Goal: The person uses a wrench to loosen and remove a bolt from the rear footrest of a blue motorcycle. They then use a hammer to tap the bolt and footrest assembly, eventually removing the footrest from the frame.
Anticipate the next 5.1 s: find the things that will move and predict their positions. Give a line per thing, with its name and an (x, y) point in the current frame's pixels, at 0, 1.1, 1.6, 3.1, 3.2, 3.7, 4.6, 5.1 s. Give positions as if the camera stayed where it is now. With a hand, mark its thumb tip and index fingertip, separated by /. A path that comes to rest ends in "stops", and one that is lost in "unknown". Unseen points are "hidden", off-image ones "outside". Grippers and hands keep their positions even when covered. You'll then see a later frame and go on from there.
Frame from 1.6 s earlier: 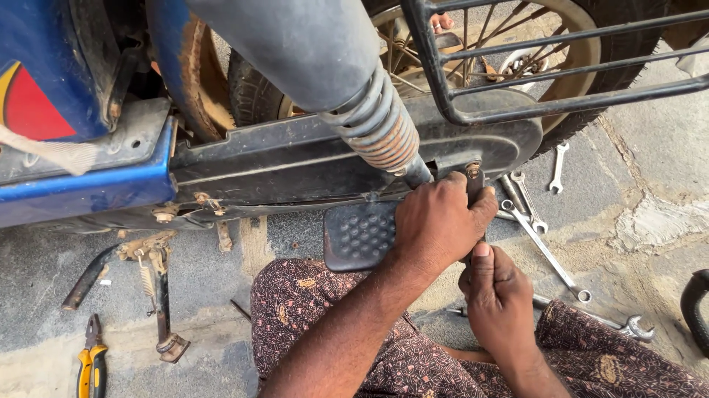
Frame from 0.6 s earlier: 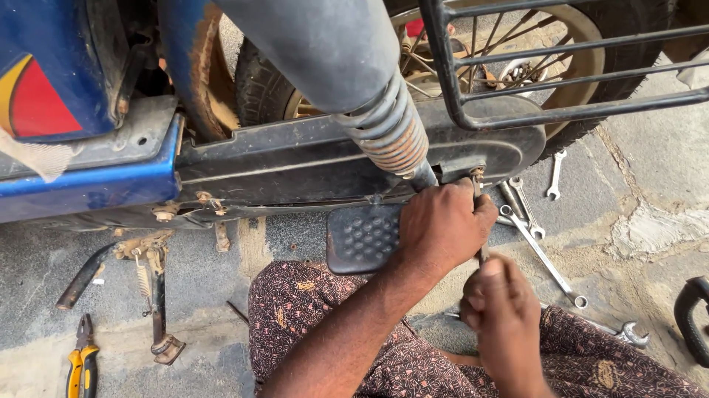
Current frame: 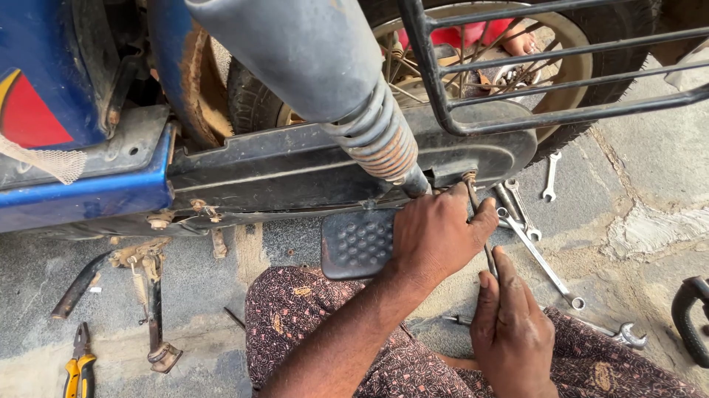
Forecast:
right hand: (485, 277)/(499, 251) (498, 270)/(496, 273) (493, 270)/(459, 275) (485, 272)/(500, 249) (485, 273)/(500, 249) (485, 270)/(494, 255) (488, 277)/(505, 245) (487, 274)/(503, 246)

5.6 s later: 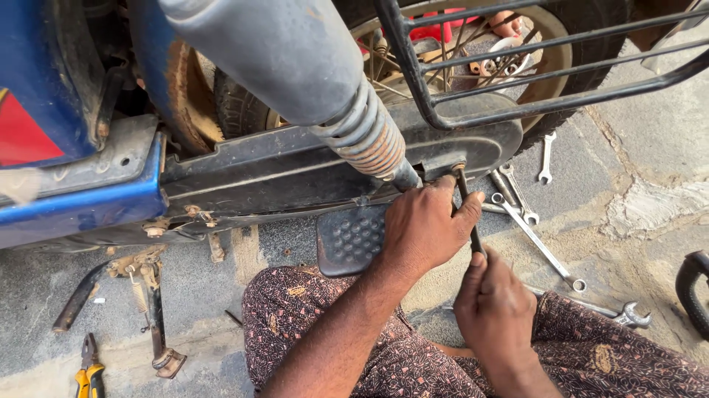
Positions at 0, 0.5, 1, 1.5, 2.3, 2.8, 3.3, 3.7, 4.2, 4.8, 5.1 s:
left hand: (481, 197)/(451, 199) (478, 196)/(458, 214) (470, 191)/(455, 207) (470, 192)/(455, 206) (469, 191)/(452, 202) (471, 190)/(455, 200) (473, 189)/(453, 200) (483, 195)/(459, 210) (481, 188)/(460, 203) (470, 191)/(451, 206) (467, 190)/(453, 206)
right hand: (478, 258)/(482, 248) (499, 258)/(477, 266) (461, 267)/(484, 240) (464, 268)/(483, 236) (472, 284)/(466, 247) (456, 278)/(476, 239) (475, 256)/(489, 239) (513, 249)/(482, 254) (481, 257)/(502, 232) (481, 261)/(464, 260) (454, 271)/(480, 249)

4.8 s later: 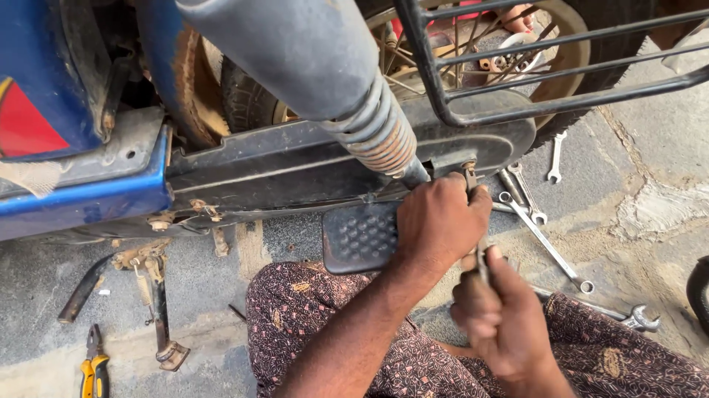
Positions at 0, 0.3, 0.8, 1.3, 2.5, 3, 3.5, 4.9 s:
flat dark steel wrench: (477, 227) (474, 222) (489, 222) (479, 221) (470, 217) (469, 217) (502, 203) (478, 219)
left hand: (484, 186)/(464, 202) (481, 185)/(465, 201) (489, 190)/(463, 206) (484, 185)/(465, 201) (480, 193)/(456, 194) (475, 192)/(456, 194) (488, 197)/(457, 173) (477, 181)/(449, 193)
right hand: (492, 258)/(475, 256) (466, 267)/(493, 245) (525, 255)/(499, 255) (477, 263)/(504, 236) (495, 254)/(470, 269) (458, 269)/(485, 241) (538, 222)/(543, 223) (503, 249)/(481, 276)

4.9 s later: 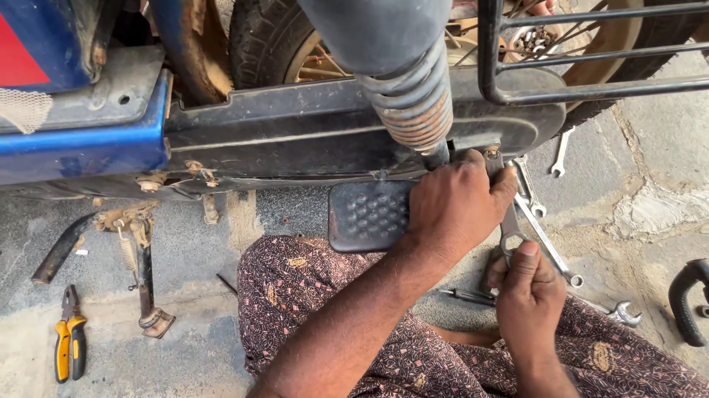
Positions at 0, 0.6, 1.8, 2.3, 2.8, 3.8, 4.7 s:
flat dark steel wrench: (506, 211) (510, 208) (512, 207) (510, 208) (487, 213) (496, 207) (497, 206)
left hand: (513, 170)/(478, 181) (517, 170)/(478, 183) (514, 169)/(478, 184) (515, 170)/(481, 185) (496, 174)/(481, 188) (509, 180)/(479, 194) (496, 167)/(481, 189)
right hand: (529, 245)/(500, 272) (539, 243)/(510, 268) (541, 240)/(517, 263) (541, 239)/(519, 269) (490, 256)/(485, 254) (520, 245)/(485, 280) (501, 236)/(520, 218)

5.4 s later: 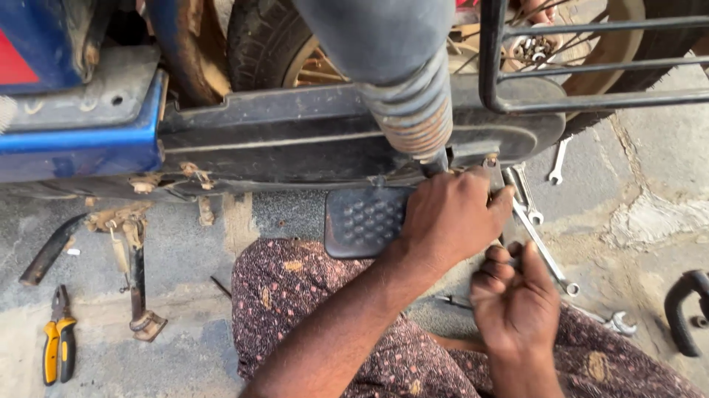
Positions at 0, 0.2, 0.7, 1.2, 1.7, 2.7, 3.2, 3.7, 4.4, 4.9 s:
flat dark steel wrench: (498, 212) (495, 209) (502, 214) (504, 210) (500, 216) (498, 213) (496, 211) (506, 215) (536, 212) (558, 184)
left hand: (512, 192)/(482, 197) (510, 189)/(480, 201) (506, 184)/(487, 203) (525, 197)/(486, 215) (505, 193)/(487, 207) (509, 185)/(486, 204) (504, 182)/(484, 204) (521, 193)/(481, 206) (526, 184)/(486, 198) (513, 185)/(488, 190)
right hand: (537, 246)/(520, 250) (521, 246)/(516, 254) (498, 255)/(523, 251) (522, 250)/(498, 290) (491, 253)/(507, 255) (503, 252)/(503, 245) (514, 259)/(484, 273) (547, 255)/(518, 249) (577, 240)/(572, 235) (620, 195)/(610, 198)

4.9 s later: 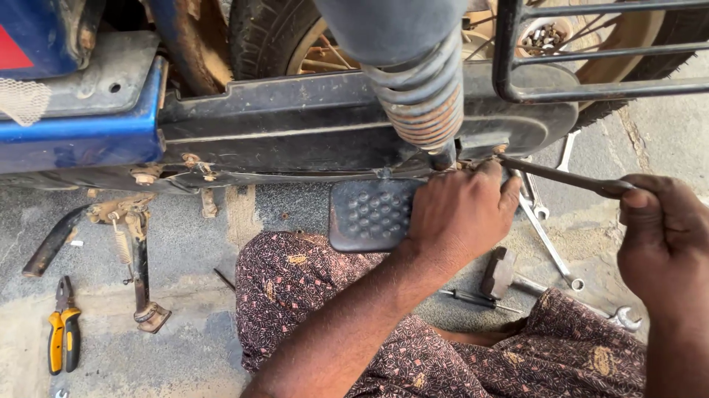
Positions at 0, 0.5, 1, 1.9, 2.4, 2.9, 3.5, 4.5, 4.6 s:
flat dark steel wrench: (565, 178) (564, 176) (551, 167) (516, 179) (545, 192) (536, 180) (516, 156) (521, 157) (528, 164)
left hand: (518, 180)/(492, 185) (519, 186)/(494, 182) (521, 189)/(496, 196) (514, 188)/(490, 182) (517, 185)/(501, 188) (460, 188)/(455, 192) (433, 174)/(432, 180) (441, 174)/(439, 180) (445, 174)/(443, 181)
right hand: (631, 188)/(620, 191) (623, 189)/(604, 192) (604, 171)/(588, 174) (519, 237)/(495, 227) (546, 213)/(546, 194) (545, 195)/(545, 172) (568, 170)/(534, 144) (533, 162)/(534, 160) (526, 167)/(547, 169)

